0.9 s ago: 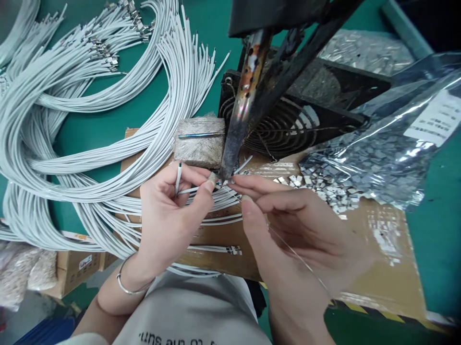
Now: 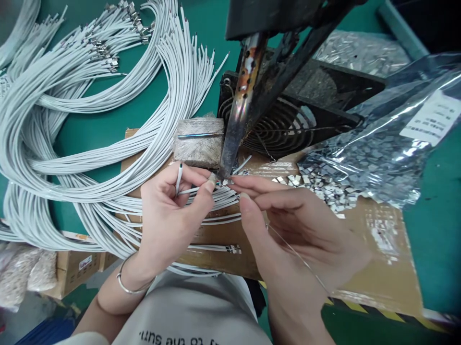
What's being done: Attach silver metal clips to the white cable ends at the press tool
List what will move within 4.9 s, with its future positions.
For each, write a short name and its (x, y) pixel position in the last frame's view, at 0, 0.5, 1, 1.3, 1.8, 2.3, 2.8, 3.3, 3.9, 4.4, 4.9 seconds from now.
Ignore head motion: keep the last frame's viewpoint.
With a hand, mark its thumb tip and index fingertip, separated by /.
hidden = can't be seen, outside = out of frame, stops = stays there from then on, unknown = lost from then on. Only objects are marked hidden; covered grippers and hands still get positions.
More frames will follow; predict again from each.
thin solder wire: (294, 251) (296, 251) (294, 250) (293, 249) (294, 249) (292, 248) (292, 247) (291, 248) (289, 247) (289, 256) (291, 261)
small bunch of white cables: (189, 191) (189, 191) (189, 192) (189, 192) (188, 192) (188, 192) (188, 193) (187, 193) (189, 194) (199, 221) (204, 236)
left hand: (216, 187)/(213, 189) (213, 183)/(211, 190) (215, 186)/(214, 190) (214, 180)/(212, 191) (215, 185)/(215, 191) (216, 186)/(214, 190) (215, 183)/(215, 193) (215, 189)/(212, 193) (216, 187)/(213, 194) (224, 213)/(223, 223) (226, 229)/(225, 237)
right hand: (241, 200)/(246, 209) (242, 195)/(245, 208) (240, 199)/(245, 208) (239, 199)/(244, 208) (240, 197)/(244, 208) (239, 197)/(243, 205) (239, 196)/(243, 204) (238, 198)/(240, 206) (238, 199)/(241, 208) (245, 205)/(242, 219) (245, 210)/(242, 225)

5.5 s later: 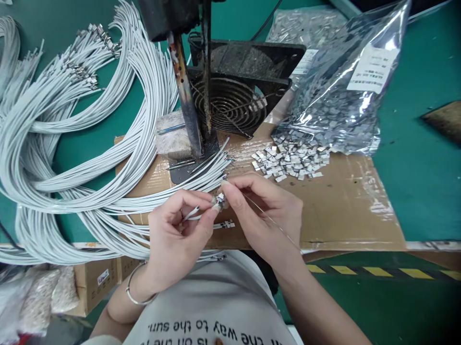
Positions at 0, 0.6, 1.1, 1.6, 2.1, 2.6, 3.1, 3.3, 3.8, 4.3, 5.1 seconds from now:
thin solder wire: (268, 218) (286, 226) (279, 223) (271, 221) (271, 213) (258, 206) (259, 201) (260, 202) (259, 204) (261, 205) (347, 213)
small bunch of white cables: (194, 217) (199, 219) (199, 218) (200, 211) (178, 190) (177, 183) (177, 181) (177, 181) (177, 181) (177, 182) (203, 236)
left hand: (214, 208)/(212, 213) (218, 214)/(214, 220) (215, 213)/(213, 217) (208, 210)/(213, 213) (195, 181)/(193, 187) (195, 173)/(193, 179) (195, 171)/(193, 176) (195, 171)/(194, 175) (195, 172)/(194, 176) (196, 172)/(195, 177) (229, 238)/(231, 244)
right hand: (223, 183)/(223, 198) (238, 190)/(233, 204) (231, 191)/(234, 210) (221, 193)/(225, 200) (236, 178)/(237, 196) (220, 175)/(225, 188) (220, 171)/(223, 183) (222, 172)/(223, 184) (222, 172)/(224, 186) (224, 173)/(226, 186) (286, 176)/(281, 178)

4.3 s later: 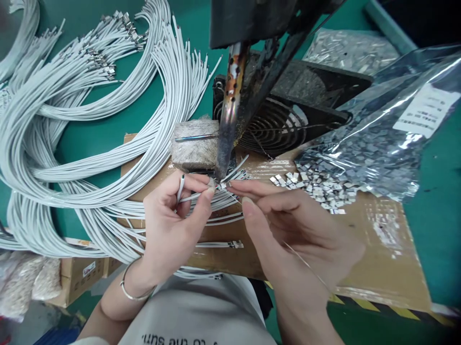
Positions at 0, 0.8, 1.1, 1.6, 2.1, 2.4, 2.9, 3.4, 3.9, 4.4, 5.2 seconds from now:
thin solder wire: (292, 249) (379, 267) (334, 261) (307, 265) (287, 273) (288, 274) (291, 269) (299, 278) (272, 289) (296, 264) (295, 283)
small bunch of white cables: (189, 197) (208, 259) (204, 256) (198, 240) (197, 239) (198, 238) (196, 239) (199, 240) (198, 238) (197, 228) (197, 226)
silver metal clip: hidden (302, 209) (282, 202) (245, 225) (226, 235) (227, 236) (226, 247) (230, 246) (224, 231) (227, 224) (228, 224)
left hand: (211, 189)/(211, 196) (236, 267)/(238, 273) (230, 252)/(228, 256) (222, 232)/(216, 240) (225, 231)/(212, 239) (225, 230)/(211, 239) (229, 253)/(212, 256) (222, 232)/(210, 246) (224, 225)/(221, 232) (216, 221)/(218, 226) (218, 220)/(218, 229)
right hand: (246, 198)/(248, 216) (309, 208)/(303, 209) (283, 202)/(286, 202) (246, 226)/(244, 226) (228, 235)/(217, 232) (228, 235)/(219, 232) (224, 248)/(226, 254) (230, 242)/(232, 247) (225, 236)/(220, 234) (239, 226)/(238, 224) (242, 232)/(232, 228)

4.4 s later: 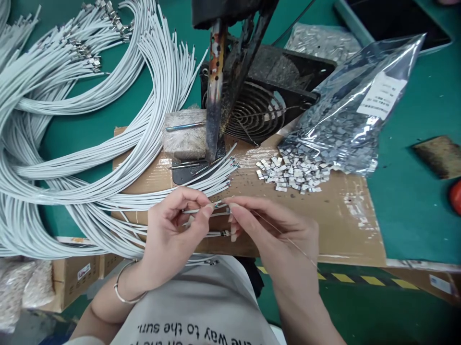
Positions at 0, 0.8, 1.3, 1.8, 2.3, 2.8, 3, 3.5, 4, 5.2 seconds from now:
thin solder wire: (279, 232) (278, 248) (275, 247) (281, 239) (282, 228) (280, 234) (280, 234) (280, 235) (279, 236) (270, 217)
small bunch of white cables: (191, 212) (191, 210) (192, 211) (193, 211) (192, 210) (192, 209) (192, 209) (192, 209) (192, 208) (181, 181)
silver metal clip: (219, 206) (220, 206) (219, 208) (224, 208) (224, 205) (221, 207) (221, 207) (221, 206) (222, 205) (212, 171)
left hand: (209, 205)/(210, 208) (210, 204)/(211, 210) (210, 205)/(211, 211) (213, 205)/(212, 212) (213, 204)/(212, 211) (215, 205)/(212, 213) (213, 204)/(211, 213) (213, 204)/(214, 213) (213, 203)/(212, 211) (204, 172)/(201, 177)
right hand: (230, 207)/(228, 203) (233, 212)/(223, 207) (228, 214)/(220, 209) (231, 207)/(229, 207) (231, 201)/(230, 201) (226, 203)/(222, 201) (227, 203)/(222, 200) (226, 203)/(223, 200) (230, 202)/(225, 197) (227, 188)/(234, 194)

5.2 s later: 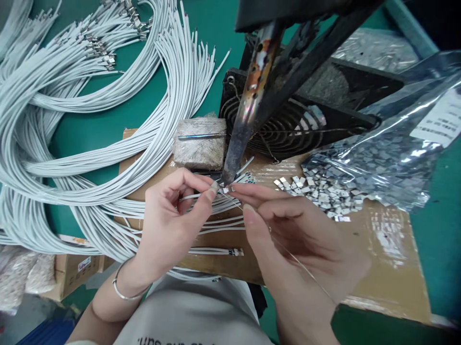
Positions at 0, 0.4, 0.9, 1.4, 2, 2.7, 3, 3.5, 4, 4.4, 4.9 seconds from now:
thin solder wire: (295, 259) (300, 256) (304, 258) (303, 257) (304, 260) (301, 257) (302, 257) (303, 258) (304, 258) (303, 257) (300, 256)
right hand: (241, 211)/(251, 222) (245, 205)/(253, 220) (249, 202)/(254, 219) (249, 203)/(255, 218) (243, 206)/(252, 218) (242, 206)/(253, 218) (244, 204)/(252, 219) (242, 204)/(250, 218) (242, 203)/(250, 214) (242, 202)/(250, 213) (239, 203)/(244, 212)

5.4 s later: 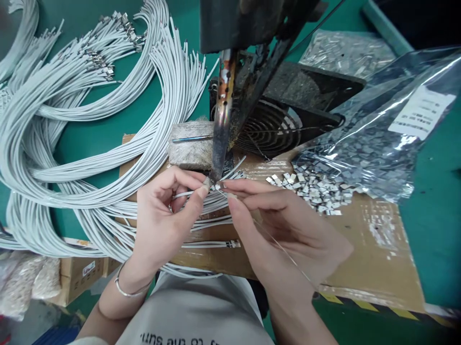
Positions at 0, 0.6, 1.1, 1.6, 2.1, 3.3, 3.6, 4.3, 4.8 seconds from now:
thin solder wire: (281, 246) (280, 244) (280, 247) (279, 247) (278, 246) (277, 244) (277, 244) (281, 253) (284, 273)
small bunch of white cables: (183, 194) (185, 195) (184, 195) (183, 195) (184, 194) (184, 194) (183, 194) (194, 220) (197, 243)
silver metal clip: (218, 187) (219, 184) (219, 184) (218, 183) (219, 184) (219, 184) (219, 184) (228, 210) (229, 233)
left hand: (208, 186)/(204, 192) (208, 184)/(206, 192) (207, 183)/(206, 190) (208, 183)/(207, 192) (208, 183)/(206, 189) (209, 182)/(205, 189) (207, 182)/(205, 189) (217, 209)/(216, 217) (218, 233)/(218, 242)
right hand: (229, 204)/(234, 212) (229, 199)/(232, 209) (229, 203)/(236, 211) (229, 203)/(235, 214) (230, 204)/(235, 212) (228, 201)/(232, 207) (231, 198)/(234, 209) (240, 204)/(234, 212) (238, 222)/(235, 239)

